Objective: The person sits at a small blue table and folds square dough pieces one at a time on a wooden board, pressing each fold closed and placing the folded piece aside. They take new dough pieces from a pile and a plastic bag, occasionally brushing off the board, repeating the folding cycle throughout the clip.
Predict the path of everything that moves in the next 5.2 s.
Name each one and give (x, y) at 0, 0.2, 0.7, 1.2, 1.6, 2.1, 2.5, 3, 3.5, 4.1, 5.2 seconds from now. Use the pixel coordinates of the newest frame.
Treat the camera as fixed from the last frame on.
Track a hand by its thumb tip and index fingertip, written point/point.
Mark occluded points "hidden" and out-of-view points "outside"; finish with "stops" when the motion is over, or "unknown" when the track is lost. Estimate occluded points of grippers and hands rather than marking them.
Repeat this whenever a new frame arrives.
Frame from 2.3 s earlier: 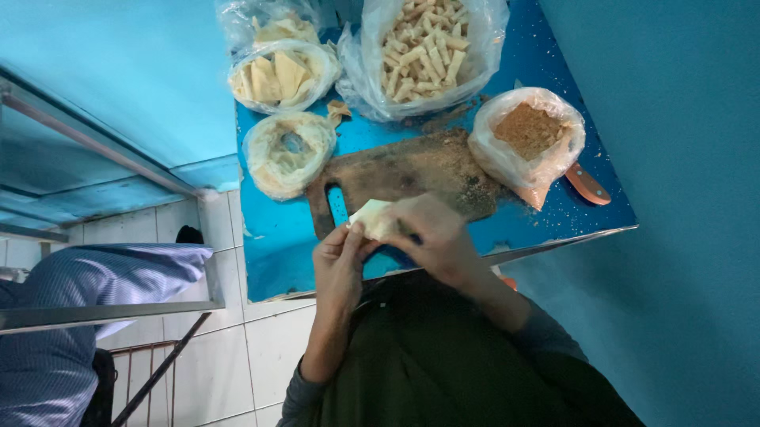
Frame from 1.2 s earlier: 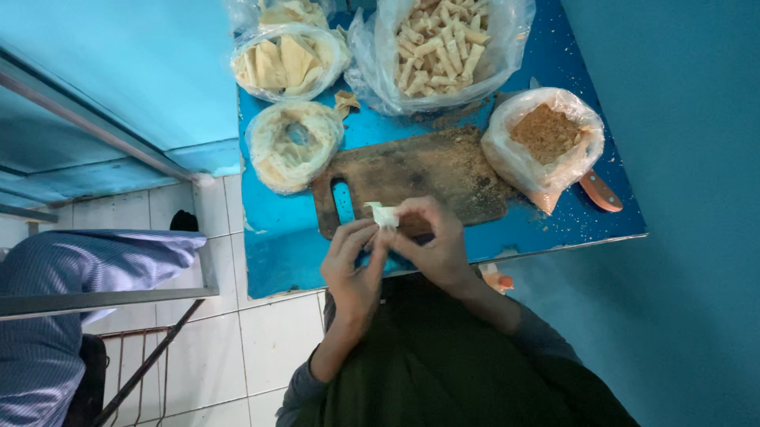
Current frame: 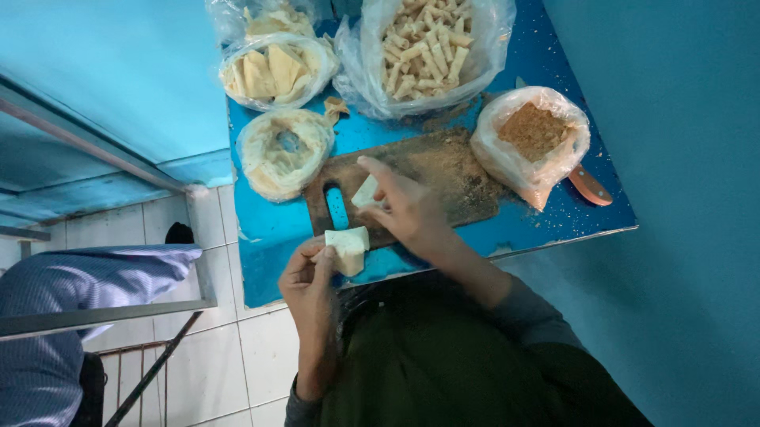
thin wedge-shaped dough wrapper: hidden hidden hidden (387, 218) (386, 191) (384, 205) (395, 213) (398, 196) (398, 198) (387, 203) (377, 204)
small stack of dough wrappers: (348, 249) (347, 249) (368, 250) (371, 246) (301, 236) (293, 237) stops
left hand: (327, 250)/(330, 243) (328, 248)/(334, 241) (353, 244)/(357, 238) (354, 251)/(351, 242) (285, 239)/(277, 227) (392, 244)/(376, 221) (415, 244)/(384, 214) (423, 238)/(391, 208) (424, 241)/(387, 206) (420, 247)/(386, 211) (400, 250)/(369, 208)
right hand: (370, 209)/(369, 160) (397, 190)/(392, 166) (387, 236)/(381, 219) (406, 213)/(402, 203) (397, 211)/(392, 206) (400, 218)/(396, 203) (357, 175)/(324, 154) (317, 156)/(314, 160) (382, 154)/(360, 168) (406, 202)/(381, 178) (556, 128)/(544, 93)

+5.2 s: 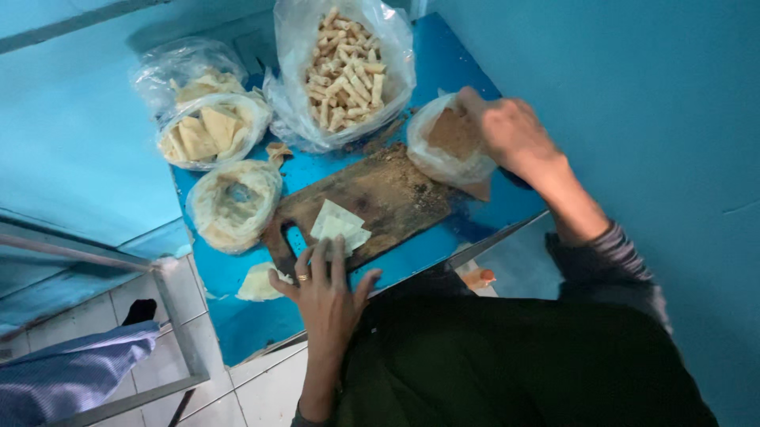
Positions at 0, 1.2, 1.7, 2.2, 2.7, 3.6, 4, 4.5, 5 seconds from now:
left hand: (376, 271)/(336, 239) (333, 254)/(324, 245) (339, 250)/(333, 247) (332, 260)/(332, 243) (343, 251)/(337, 244) (345, 258)/(334, 248) (339, 237)/(331, 231) stops
right hand: (488, 125)/(469, 98) (351, 256)/(339, 240) (380, 237)/(372, 212) (375, 240)/(367, 213) (369, 245)/(363, 214) (356, 250)/(345, 237) (346, 235)/(341, 216) (346, 235)/(338, 224) (344, 231)/(346, 220)

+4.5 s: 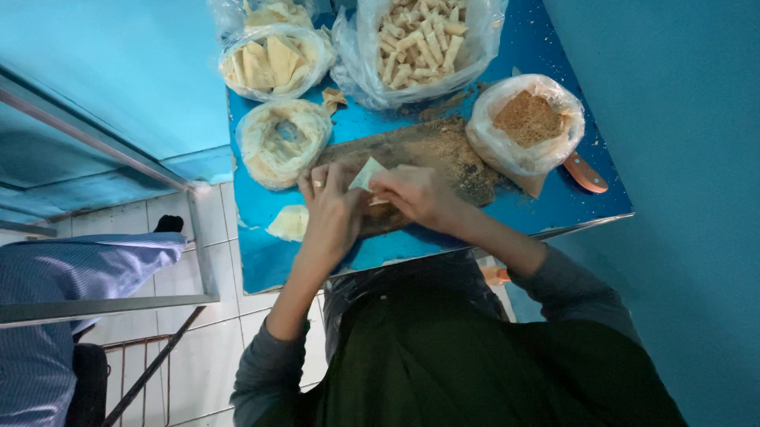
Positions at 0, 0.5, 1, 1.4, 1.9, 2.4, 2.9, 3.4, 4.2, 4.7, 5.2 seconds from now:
thin wedge-shaped dough wrapper: (369, 193) (368, 189) (364, 188) (370, 185) (370, 184) (370, 183) (366, 180) (364, 174) (390, 206) (383, 230) (386, 238)
left hand: (365, 201)/(363, 197) (368, 203)/(364, 194) (365, 195)/(359, 187) (367, 196)/(370, 190) (359, 198)/(366, 179) (360, 200)/(366, 179) (344, 205)/(351, 166) (354, 212)/(361, 183) (390, 220)/(384, 206) (377, 238)/(379, 233) (382, 242)/(383, 237)
right hand: (378, 199)/(373, 186) (377, 195)/(382, 184) (376, 199)/(380, 188) (381, 195)/(382, 184) (382, 192)/(383, 183) (376, 177)/(374, 166) (383, 204)/(368, 174) (369, 179)/(355, 150) (396, 216)/(397, 172) (396, 207)/(383, 179) (401, 223)/(387, 198)

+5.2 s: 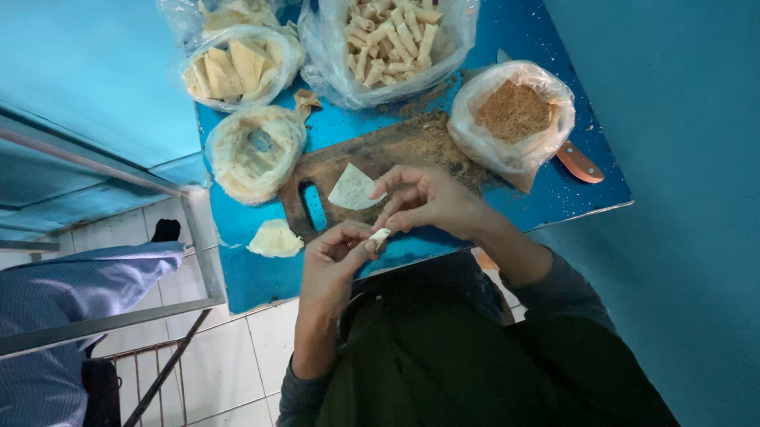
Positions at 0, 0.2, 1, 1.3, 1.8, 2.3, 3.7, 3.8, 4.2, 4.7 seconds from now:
left hand: (374, 243)/(374, 237) (376, 243)/(376, 239) (378, 248)/(377, 242) (378, 243)/(377, 239) (338, 192)/(326, 183) (343, 191)/(333, 189) (358, 189)/(356, 184) (356, 194)/(356, 179) (362, 187)/(359, 173) (358, 206)/(354, 185)
right hand: (391, 222)/(376, 196) (396, 232)/(380, 200) (386, 237)/(385, 204) (391, 238)/(379, 188) (427, 67)/(435, 1) (485, 129)/(481, 103) (394, 187)/(389, 158) (393, 186)/(391, 157) (388, 183)/(392, 154) (378, 195)/(373, 178)

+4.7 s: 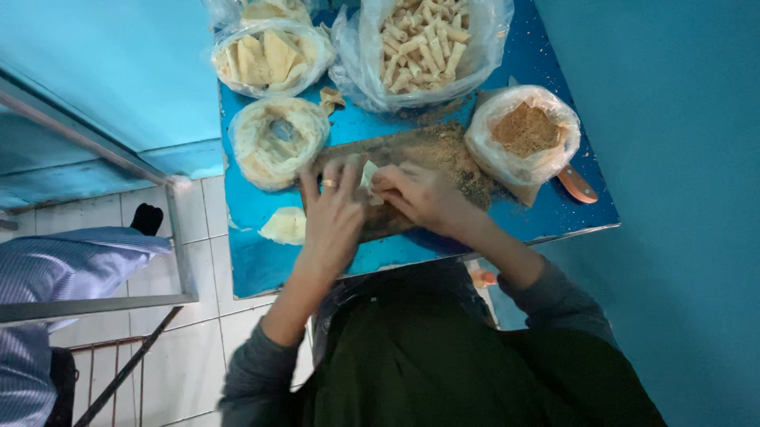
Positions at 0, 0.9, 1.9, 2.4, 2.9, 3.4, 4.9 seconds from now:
left hand: (358, 209)/(357, 188) (359, 178)/(360, 174) (355, 185)/(357, 180) (357, 185)/(362, 168) (359, 187)/(358, 167) (358, 197)/(359, 183) (357, 191)/(357, 177)
right hand: (381, 199)/(380, 183) (376, 183)/(375, 173) (378, 192)/(378, 181) (375, 177)/(385, 152) (373, 192)/(375, 177) (378, 197)/(376, 177) (381, 198)/(369, 182)

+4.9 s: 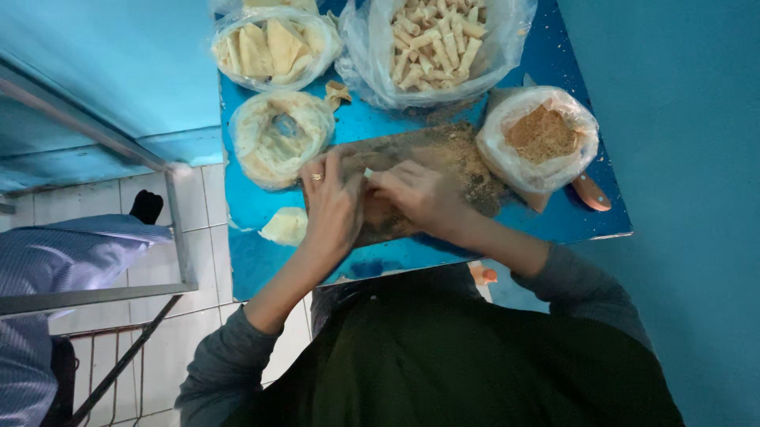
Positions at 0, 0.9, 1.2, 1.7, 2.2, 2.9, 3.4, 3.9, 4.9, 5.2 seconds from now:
thin wedge-shaped dough wrapper: (368, 174) (367, 172) (368, 172) (371, 170) (367, 162) (382, 210) (408, 103) hidden hidden hidden
small stack of dough wrappers: (284, 227) (284, 227) (284, 227) (284, 227) (284, 227) (284, 227) (284, 227) (304, 230) (382, 230) (456, 174)
left hand: (360, 187)/(361, 172) (364, 185)/(361, 171) (360, 179)/(361, 158) (304, 200)/(293, 171) (297, 238)/(283, 216) (369, 219)/(364, 195) (357, 230)/(341, 205) (300, 227)/(289, 219) (322, 255)/(303, 225) (304, 250)/(283, 223)
right hand: (385, 196)/(373, 179) (378, 182)/(375, 170) (379, 177)/(379, 162) (367, 152)/(367, 140) (375, 174)/(354, 133) (392, 203)/(365, 180) (417, 117)/(408, 95) (461, 30)/outside (379, 218)/(372, 191) (438, 171)/(435, 139)

